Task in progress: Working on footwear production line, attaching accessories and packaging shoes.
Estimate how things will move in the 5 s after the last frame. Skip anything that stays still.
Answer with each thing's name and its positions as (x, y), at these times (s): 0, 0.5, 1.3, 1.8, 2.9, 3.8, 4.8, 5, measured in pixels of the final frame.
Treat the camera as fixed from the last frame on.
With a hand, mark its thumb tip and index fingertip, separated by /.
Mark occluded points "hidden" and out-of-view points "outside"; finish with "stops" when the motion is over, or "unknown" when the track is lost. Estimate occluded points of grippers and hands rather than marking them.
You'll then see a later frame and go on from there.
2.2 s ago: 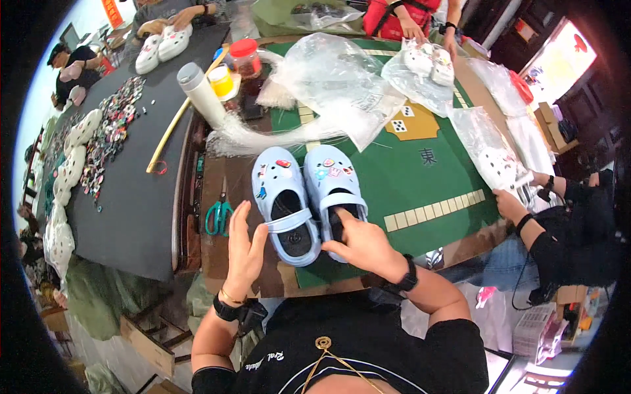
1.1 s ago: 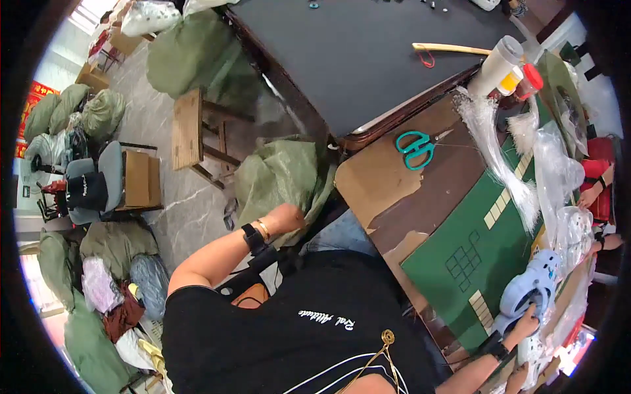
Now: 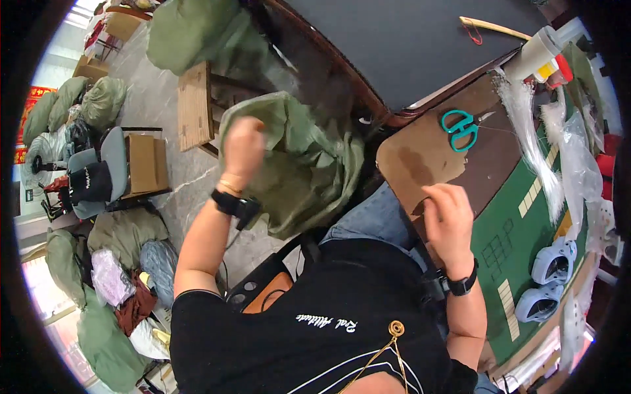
green woven sack: (296, 163) (313, 161) (306, 152) (290, 142) (306, 169) (297, 160) (292, 155) (288, 147)
left hand: (255, 130)/(255, 127) (341, 130)/(347, 126) (290, 123)/(295, 120) (277, 107)/(288, 100) (309, 158)/(308, 156) (328, 194)/(329, 191) (298, 168)/(295, 166) (278, 161)/(277, 157)
right hand: (430, 202)/(429, 189) (441, 197)/(444, 191) (371, 192)/(374, 173) (337, 135)/(334, 124) (352, 151)/(343, 145) (329, 163)/(323, 154) (334, 160)/(331, 150) (332, 151)/(340, 141)

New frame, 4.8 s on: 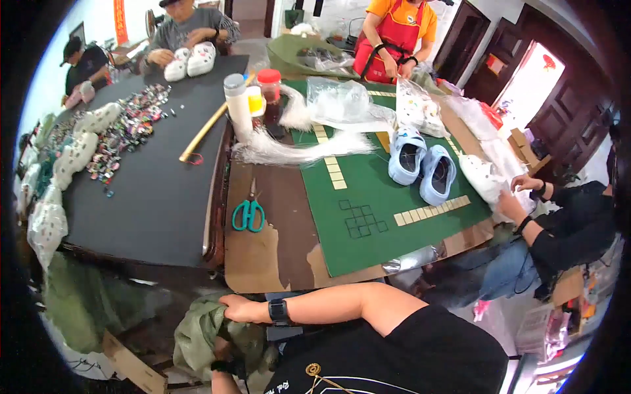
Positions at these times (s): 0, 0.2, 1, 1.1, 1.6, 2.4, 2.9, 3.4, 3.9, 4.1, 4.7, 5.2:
green woven sack: (212, 337) (202, 335) (268, 355) stops
white clog with cherry and rainbow charms: hidden hidden (433, 238) (441, 214) (349, 202) (351, 198) (350, 201) (350, 201) (350, 201) (350, 201) (360, 220) (353, 222)
white clog with blue-green charms: hidden hidden (182, 218) (227, 175) (281, 196) (297, 179) (303, 179) (303, 179) (303, 179) (303, 179) (335, 182) (328, 183)
pair of yellow slides: hidden hidden (337, 377) (340, 352) (315, 308) (314, 303) (321, 282) (361, 107) (255, 201) (258, 209) stops
clear plastic bag: hidden hidden (379, 187) (397, 175) (338, 196) (333, 186) (333, 196) (333, 196) (333, 196) (333, 196) (356, 201) (350, 202)
clear plastic bag: hidden hidden (329, 328) (345, 298) (309, 290) (313, 286) (319, 274) (390, 87) (253, 207) (258, 218) stops
left hand: (228, 340)/(226, 341) (210, 349)/(207, 347) (459, 173)/(460, 129) (481, 145)/(487, 120) (335, 186)/(345, 171) (321, 205)/(328, 195) (313, 283)/(302, 236) (204, 256)/(167, 216) (247, 258)/(219, 235) (322, 258)/(307, 226) (314, 247)/(317, 220) (314, 247)/(305, 221)
right hand: (227, 314)/(221, 310) (221, 311)/(220, 300) (359, 330)/(367, 244) (371, 305)/(381, 225) (362, 245)/(369, 221) (346, 290)/(339, 275) (358, 264)/(354, 247) (466, 137)/(477, 125) (356, 172)/(354, 157) (385, 131)/(389, 121) (409, 217)/(393, 214) (373, 200)/(365, 184)

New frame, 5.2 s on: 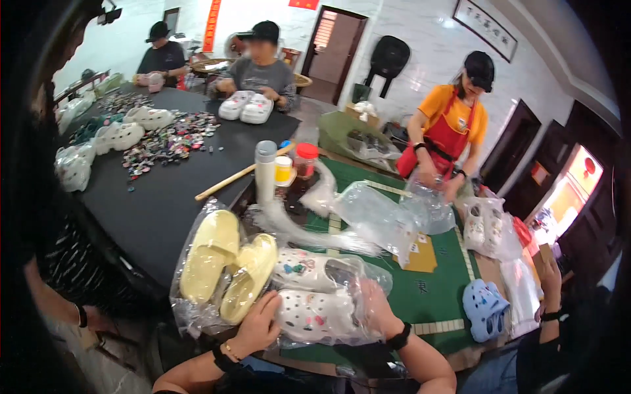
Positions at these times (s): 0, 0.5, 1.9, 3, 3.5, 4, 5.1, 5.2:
white clog with cherry and rainbow charms: (323, 316) (316, 318) (356, 344) (323, 297) stops
white clog with blue-green charms: (317, 272) (318, 274) (373, 287) stops
pair of yellow slides: (228, 267) (228, 267) (228, 267) (228, 267) (228, 267) (228, 267) (239, 303) (234, 304)
clear plastic bag: (327, 297) (327, 299) (318, 305) (305, 267) (421, 233) (441, 257) stops
clear plastic bag: (223, 273) (223, 273) (223, 273) (223, 273) (223, 273) (223, 273) (239, 328) (238, 327)
left hand: (277, 323)/(278, 298) (271, 320)/(271, 296) (259, 297)/(258, 296) (309, 325)/(310, 305) (323, 352)/(332, 334) (182, 328)/(179, 278) (222, 274)/(213, 271) (221, 277)/(213, 277)
right hand: (351, 303)/(349, 285) (341, 298)/(338, 288) (400, 327)/(400, 323) (341, 329)/(351, 293) (445, 275)/(447, 266) (422, 286)/(424, 275) (225, 314)/(229, 303) (224, 311)/(230, 301)

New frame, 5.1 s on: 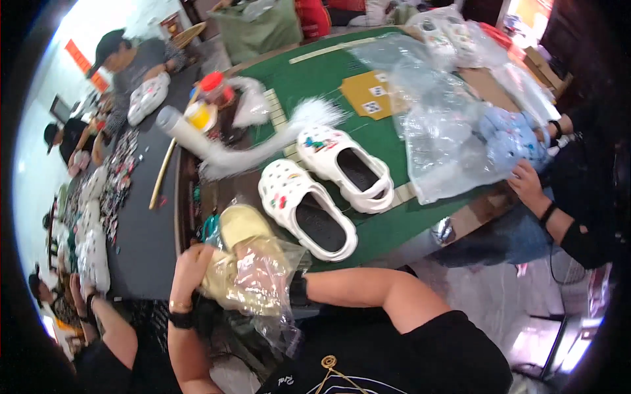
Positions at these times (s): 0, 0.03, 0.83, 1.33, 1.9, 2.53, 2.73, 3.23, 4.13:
white clog with cherry and rainbow charms: (307, 210) (307, 210) (307, 210) (307, 210) (307, 210) (294, 209) (296, 213) (296, 213) (288, 222)
white clog with blue-green charms: (345, 167) (345, 167) (345, 167) (345, 167) (345, 167) (334, 172) (332, 175) (333, 173) (332, 199)
pair of yellow slides: (245, 261) (241, 265) (220, 277) (221, 253) (226, 245) (226, 245) (226, 245) (223, 214) (224, 220)
clear plastic bag: (256, 286) (255, 285) (184, 251) (89, 216) (401, 65) (414, 77) stops
left hand: (207, 251)/(203, 253) (208, 254)/(207, 258) (99, 247)/(105, 244) unknown
right hand: (236, 282)/(235, 268) (235, 280)/(235, 266) (238, 291)/(226, 285) (215, 273)/(218, 226) (407, 77)/(413, 71) (374, 185)/(372, 161) (369, 194)/(366, 162) (368, 194)/(370, 162) (368, 246)/(370, 225)

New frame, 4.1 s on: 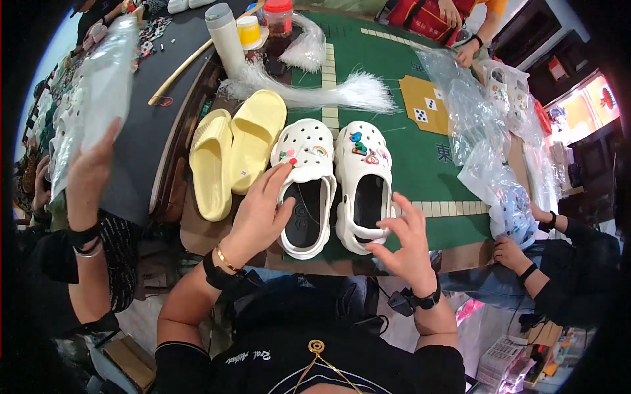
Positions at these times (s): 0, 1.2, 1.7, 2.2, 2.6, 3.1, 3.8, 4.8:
frosted plastic bag: (104, 94) (224, 136) (507, 124) (514, 130) (514, 130) hidden hidden hidden
thin clear plastic tie: hidden hidden hidden (378, 112) (427, 66) (448, 106) (341, 207) (342, 231)
left hand: (288, 202)/(287, 166) (237, 187)/(243, 174) (302, 235)/(296, 199) (296, 230)/(298, 201) (297, 223)/(290, 191) (295, 158)/(289, 129) (304, 237)/(300, 233) (288, 228)/(300, 206)
right hand: (373, 245)/(386, 228) (269, 176)/(259, 151) (471, 154)/(469, 151) (385, 133)/(383, 130) (465, 72)/(463, 72) (476, 105)/(475, 105) (384, 215)/(385, 211) (379, 244)/(380, 239)

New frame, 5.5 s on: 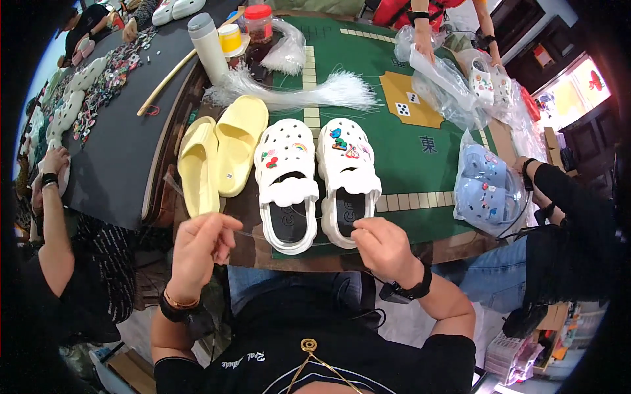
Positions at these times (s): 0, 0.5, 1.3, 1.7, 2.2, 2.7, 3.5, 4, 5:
thin clear plastic tie: (291, 241) (330, 270) (322, 213) (327, 212) (332, 229) (333, 232) (319, 203) (316, 191) (317, 168)
left hand: (217, 216)/(237, 228) (286, 280)/(287, 295) (264, 214)/(270, 230) (281, 225)/(281, 207) (282, 250)/(288, 230) (290, 260)/(298, 243) (252, 221)/(253, 214) (256, 175)/(258, 183) (262, 145)/(274, 153)
right hand: (362, 240)/(358, 232) (365, 222)/(364, 215) (382, 212)/(377, 206) (371, 219)/(367, 211) (375, 221)/(370, 214) (375, 217)/(371, 212) (393, 199)/(392, 194) (373, 175)/(373, 187) (369, 149)/(369, 144)

